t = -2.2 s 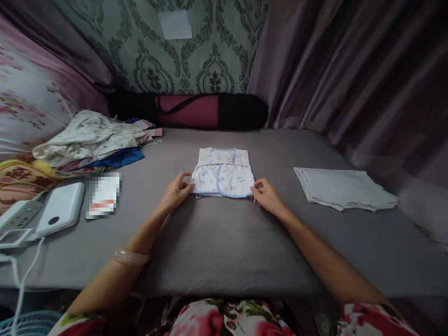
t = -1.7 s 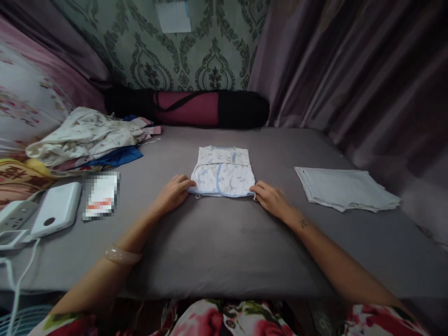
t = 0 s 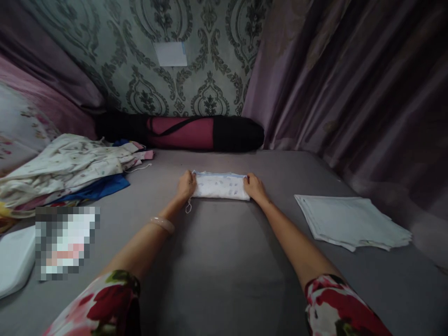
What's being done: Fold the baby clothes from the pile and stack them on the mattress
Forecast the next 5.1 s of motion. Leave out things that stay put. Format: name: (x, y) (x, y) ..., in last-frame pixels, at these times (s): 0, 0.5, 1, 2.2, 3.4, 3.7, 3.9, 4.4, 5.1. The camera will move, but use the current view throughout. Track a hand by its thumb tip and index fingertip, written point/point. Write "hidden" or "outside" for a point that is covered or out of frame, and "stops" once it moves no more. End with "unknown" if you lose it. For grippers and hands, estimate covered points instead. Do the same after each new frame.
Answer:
left hand: (195, 174)/(195, 177) (195, 189)/(184, 192) (167, 186)/(168, 188) (196, 174)/(200, 175) (190, 178)/(186, 186) (193, 195)/(190, 196) (191, 195)/(191, 196) (184, 191)/(186, 189) (215, 186)/(214, 177)
right hand: (245, 178)/(245, 178) (243, 178)/(240, 177) (239, 183)/(233, 180) (245, 176)/(241, 175) (245, 179)/(247, 183) (244, 198)/(248, 200) (245, 198)/(248, 200) (250, 193)/(252, 196) (218, 189)/(215, 178)

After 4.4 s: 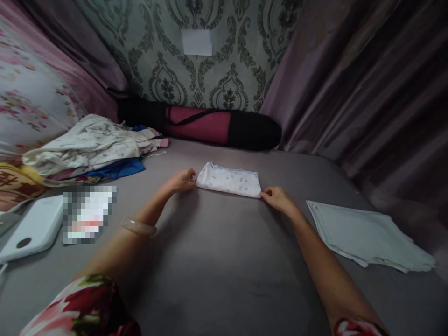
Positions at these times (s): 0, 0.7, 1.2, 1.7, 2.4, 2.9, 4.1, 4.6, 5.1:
left hand: (196, 182)/(197, 179) (226, 181)/(225, 172) (228, 179)/(227, 171) (228, 178)/(223, 169) (220, 172)/(216, 164) (213, 168)/(213, 163) (209, 171)/(213, 163) (209, 169)/(212, 168) (202, 175)/(206, 172)
right hand: (260, 192)/(261, 196) (229, 184)/(227, 173) (230, 182)/(230, 172) (232, 181)/(233, 172) (242, 178)/(249, 170) (248, 177)/(251, 170) (251, 175)/(251, 169) (250, 176)/(247, 172) (267, 189)/(259, 184)

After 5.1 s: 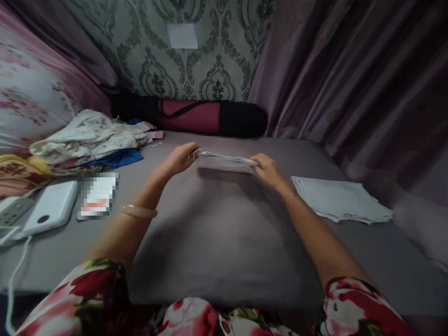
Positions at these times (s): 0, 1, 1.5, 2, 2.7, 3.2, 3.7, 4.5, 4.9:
white baby top with blue trim: (225, 161) (221, 184) stops
left hand: (196, 156)/(199, 155) (221, 181)/(220, 172) (217, 180)/(215, 171) (212, 179)/(208, 171) (203, 175)/(202, 169) (183, 167)/(189, 166) (180, 168)/(188, 167) (205, 187)/(206, 178) (193, 179)/(190, 178)
right hand: (253, 166)/(247, 163) (222, 182)/(223, 173) (225, 182)/(227, 172) (231, 183)/(236, 174) (233, 179)/(236, 170) (214, 178)/(216, 171) (201, 176)/(204, 169) (215, 180)/(218, 171) (258, 181)/(257, 185)

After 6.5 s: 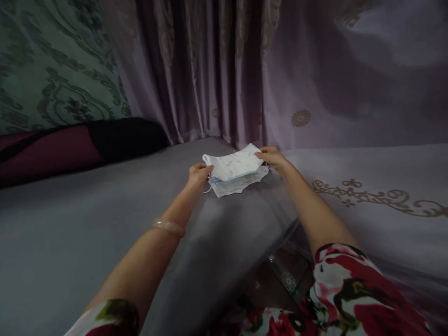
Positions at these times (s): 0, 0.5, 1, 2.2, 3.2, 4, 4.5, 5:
white baby top with blue trim: (234, 164) (243, 169) (240, 170) (238, 168) (189, 181) stops
left hand: (214, 166)/(209, 168) (226, 172)/(222, 174) unknown
right hand: (255, 155)/(255, 155) (261, 159)/(260, 160) (260, 162)/(259, 163) (228, 165)/(230, 162) (183, 182)/(184, 177) (89, 244)/(95, 227) stops

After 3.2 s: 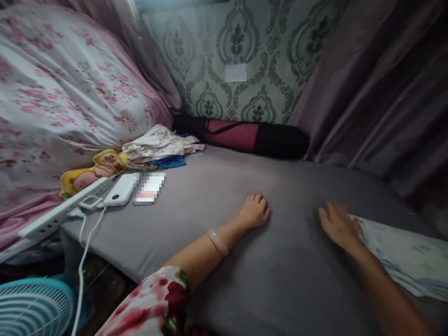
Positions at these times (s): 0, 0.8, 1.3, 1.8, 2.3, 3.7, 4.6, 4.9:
cream patterned baby shirt: (153, 143) (153, 143) (159, 140) (159, 139) (180, 138) (284, 201) (269, 213) (270, 207)
left hand: (271, 210)/(268, 204) (196, 167)/(200, 165) (153, 147)/(149, 149) (157, 137)/(152, 144) (186, 120)/(188, 123) (272, 180)/(273, 181) (275, 198)/(269, 201) (264, 190)/(260, 195)
right hand: (310, 207)/(311, 202) (231, 203)/(235, 193) (232, 202)/(234, 193) (232, 202)/(234, 193) (234, 202)/(235, 193) (320, 201)/(311, 202) (271, 196)/(267, 196) (285, 188)/(282, 193)

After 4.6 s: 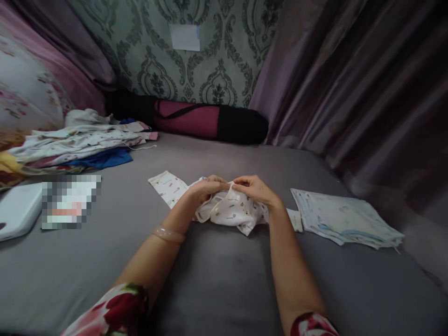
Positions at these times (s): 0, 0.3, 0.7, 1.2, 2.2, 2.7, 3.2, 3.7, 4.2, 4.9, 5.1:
cream patterned baby shirt: (231, 207) (231, 199) (232, 197) (231, 196) (226, 182) (209, 177) (215, 187) (212, 204) (213, 158) (208, 181) (182, 227)
left hand: (237, 188)/(232, 191) (226, 181)/(222, 187) (207, 184)/(209, 180) (204, 175)/(203, 177) (200, 141)/(196, 144) (165, 95)/(165, 105) (175, 120)/(174, 128) (179, 125)/(177, 130) (164, 106)/(166, 115) (160, 114)/(164, 118) (89, 112)/(105, 110)
right hand: (233, 187)/(230, 186) (246, 176)/(245, 181) (252, 175)/(252, 181) (252, 177)/(251, 181) (258, 159)/(258, 162) (295, 110)/(282, 115) (272, 129)/(265, 137) (265, 139)/(263, 145) (276, 132)/(271, 137) (274, 132)/(270, 134) (304, 147)/(290, 148)

